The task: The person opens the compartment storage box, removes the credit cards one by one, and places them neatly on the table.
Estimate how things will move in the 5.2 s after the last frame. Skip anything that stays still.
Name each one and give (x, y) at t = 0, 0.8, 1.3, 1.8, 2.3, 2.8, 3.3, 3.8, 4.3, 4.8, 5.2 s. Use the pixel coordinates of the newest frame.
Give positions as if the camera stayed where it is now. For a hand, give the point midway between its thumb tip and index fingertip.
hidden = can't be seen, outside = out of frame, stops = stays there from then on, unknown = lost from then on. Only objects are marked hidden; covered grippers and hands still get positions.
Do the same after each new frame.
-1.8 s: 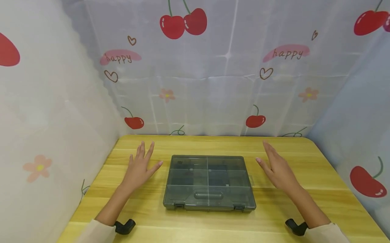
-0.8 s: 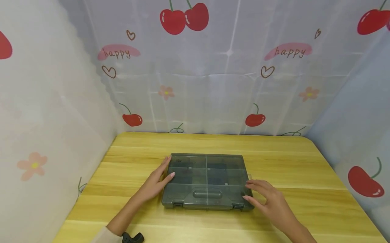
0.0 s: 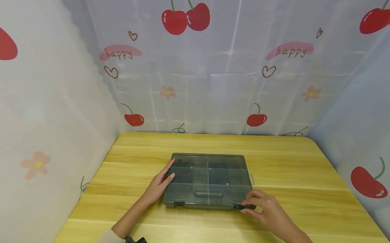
right hand: (243, 210) (243, 212) (243, 216) (240, 216) (230, 211) (210, 210) (193, 210) (186, 210) stops

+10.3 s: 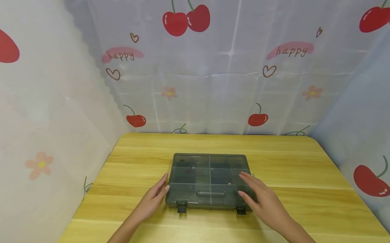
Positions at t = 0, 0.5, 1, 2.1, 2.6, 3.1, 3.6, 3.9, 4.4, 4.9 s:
translucent gray compartment storage box: (211, 181) (212, 181) (212, 181) (212, 180) (212, 179) (212, 179) (212, 178) (211, 178) (212, 175) (212, 173)
left hand: (170, 179) (170, 189) (171, 190) (172, 185) (170, 178) (170, 172) (169, 160) (170, 152) (170, 144) (173, 141)
right hand: (240, 184) (254, 193) (253, 197) (257, 186) (259, 180) (262, 175) (261, 162) (260, 155) (259, 145) (255, 141)

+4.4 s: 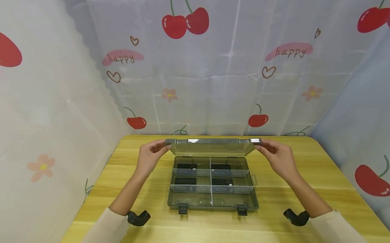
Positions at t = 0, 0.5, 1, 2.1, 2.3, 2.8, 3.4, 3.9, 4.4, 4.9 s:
translucent gray compartment storage box: (212, 176) (212, 174) (212, 172) (211, 168) (211, 167) (211, 169) (211, 170) (210, 171) stops
left hand: (171, 145) (173, 142) (175, 143) (177, 141) (178, 141) (178, 141) (178, 144) (178, 146) (178, 149) (176, 149)
right hand: (259, 145) (255, 142) (251, 144) (247, 140) (246, 140) (245, 141) (244, 144) (243, 146) stops

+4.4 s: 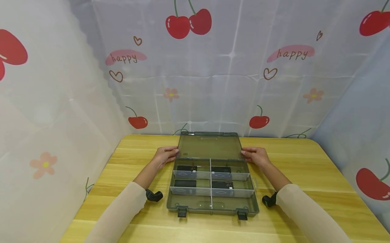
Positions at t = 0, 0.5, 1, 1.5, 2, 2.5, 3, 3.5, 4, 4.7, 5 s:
left hand: (179, 149) (177, 149) (171, 155) (174, 166) (174, 170) stops
right hand: (244, 150) (245, 150) (244, 150) (249, 149) (249, 148) (242, 159) (235, 161) (234, 161) stops

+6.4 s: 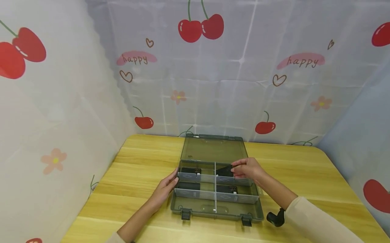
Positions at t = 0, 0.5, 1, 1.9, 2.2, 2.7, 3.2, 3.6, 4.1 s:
black credit card: (227, 172) (227, 172) (227, 172) (229, 168) (231, 166) (236, 164) (242, 161) (248, 159) (254, 158)
right hand: (234, 167) (234, 168) (234, 168) (240, 164) (243, 163) (248, 161) (255, 159) (261, 157) (266, 157)

